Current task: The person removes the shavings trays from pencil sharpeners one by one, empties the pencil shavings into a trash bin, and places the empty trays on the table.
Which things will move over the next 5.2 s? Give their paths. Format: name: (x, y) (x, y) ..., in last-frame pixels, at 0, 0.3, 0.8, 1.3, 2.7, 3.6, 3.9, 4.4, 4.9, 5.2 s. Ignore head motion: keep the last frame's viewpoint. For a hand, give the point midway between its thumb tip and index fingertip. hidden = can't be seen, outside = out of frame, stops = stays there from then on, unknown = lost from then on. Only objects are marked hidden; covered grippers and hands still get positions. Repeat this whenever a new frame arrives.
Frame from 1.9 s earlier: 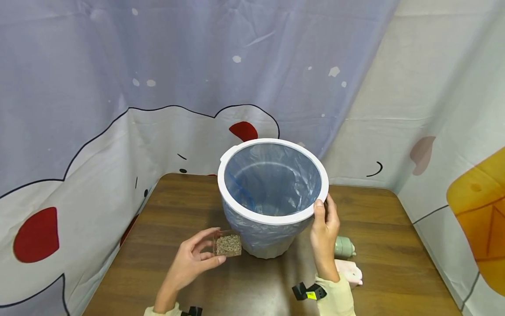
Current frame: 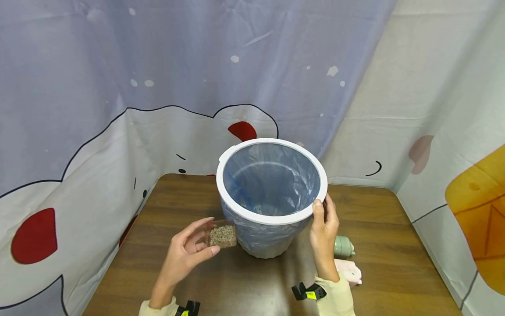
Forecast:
clear pink shavings tray: (222, 235) (220, 231) (216, 228) (214, 219) (227, 187) (235, 181) (236, 178) (237, 177) (237, 175) (236, 173)
left hand: (212, 232) (211, 229) (207, 226) (204, 217) (220, 188) (235, 182) (235, 181) (237, 178) stops

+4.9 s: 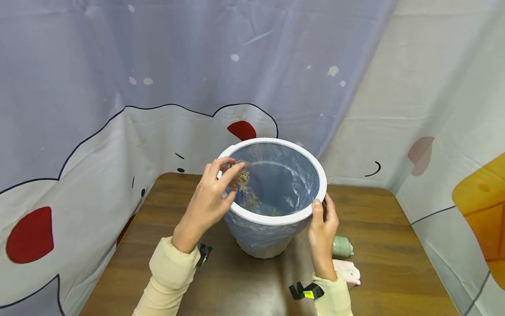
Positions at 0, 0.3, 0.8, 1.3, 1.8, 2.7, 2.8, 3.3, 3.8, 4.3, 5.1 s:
clear pink shavings tray: (236, 175) (235, 173) (236, 171) (237, 169) (242, 167) (238, 167) (238, 166) (233, 166) (232, 169) (230, 172) (234, 179)
left hand: (236, 177) (235, 175) (236, 173) (237, 176) (240, 178) (231, 177) (231, 177) (228, 175) (223, 175) (221, 176) (224, 182)

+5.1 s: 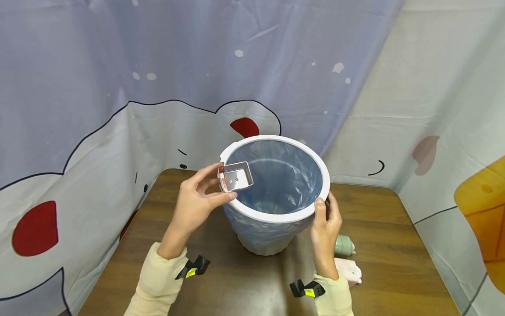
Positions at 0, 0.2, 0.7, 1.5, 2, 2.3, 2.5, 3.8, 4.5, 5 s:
clear pink shavings tray: (237, 176) (237, 178) (238, 184) (232, 189) (229, 193) (226, 195) (224, 197) (218, 209) (218, 218) (223, 225)
left hand: (227, 179) (227, 181) (227, 184) (222, 189) (219, 192) (216, 194) (214, 196) (210, 208) (210, 216) (215, 223)

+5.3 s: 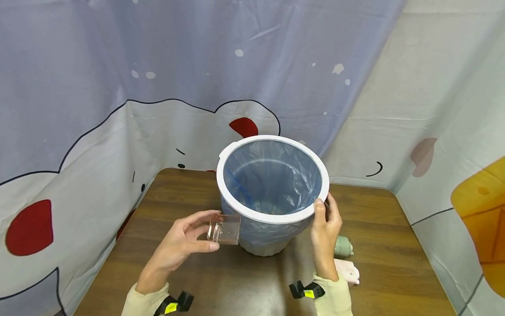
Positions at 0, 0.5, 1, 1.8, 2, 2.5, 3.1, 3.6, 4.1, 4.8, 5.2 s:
clear pink shavings tray: (224, 229) (226, 235) (227, 241) (236, 262) (238, 264) (243, 268) (251, 270) (265, 270) (276, 274) (284, 277) (283, 279)
left hand: (215, 227) (217, 233) (219, 240) (228, 259) (230, 261) (236, 265) (244, 266) (257, 267) (269, 270) (276, 276) (277, 276)

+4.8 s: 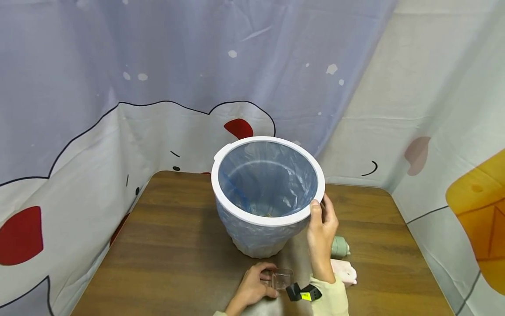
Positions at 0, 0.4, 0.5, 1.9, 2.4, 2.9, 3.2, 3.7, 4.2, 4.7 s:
green pencil sharpener: (339, 248) (339, 248) (339, 248) hidden (332, 246) (332, 245) (333, 244) (331, 240) (311, 250) (300, 257)
dark translucent shavings tray: hidden hidden hidden (322, 252) (321, 251) (321, 252) (322, 252) (322, 247) (296, 257) (289, 265)
left hand: (273, 278) (274, 278) (274, 279) (272, 275) (273, 275) (275, 269) (277, 259) (286, 255) (294, 254) (296, 258)
right hand: (314, 195) (314, 195) (314, 195) (319, 215) (322, 234) (320, 238) (322, 236) (322, 230) (301, 239) (290, 248)

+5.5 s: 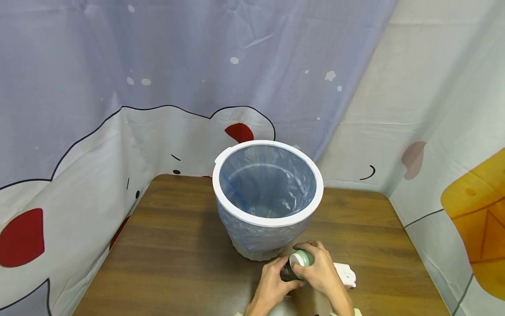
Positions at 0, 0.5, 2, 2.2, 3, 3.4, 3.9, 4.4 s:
green pencil sharpener: (301, 261) (306, 259) (320, 245) (322, 245) (327, 247) stops
dark translucent shavings tray: (288, 270) (290, 270) (280, 268) (278, 267) (262, 267) (255, 269) (251, 270) (246, 271)
left hand: (297, 268) (293, 267) (275, 265) (271, 264) (258, 262) (251, 266) (248, 267) (242, 266)
right hand: (290, 254) (295, 252) (310, 236) (311, 236) (317, 237) (318, 238) (318, 238) (320, 234)

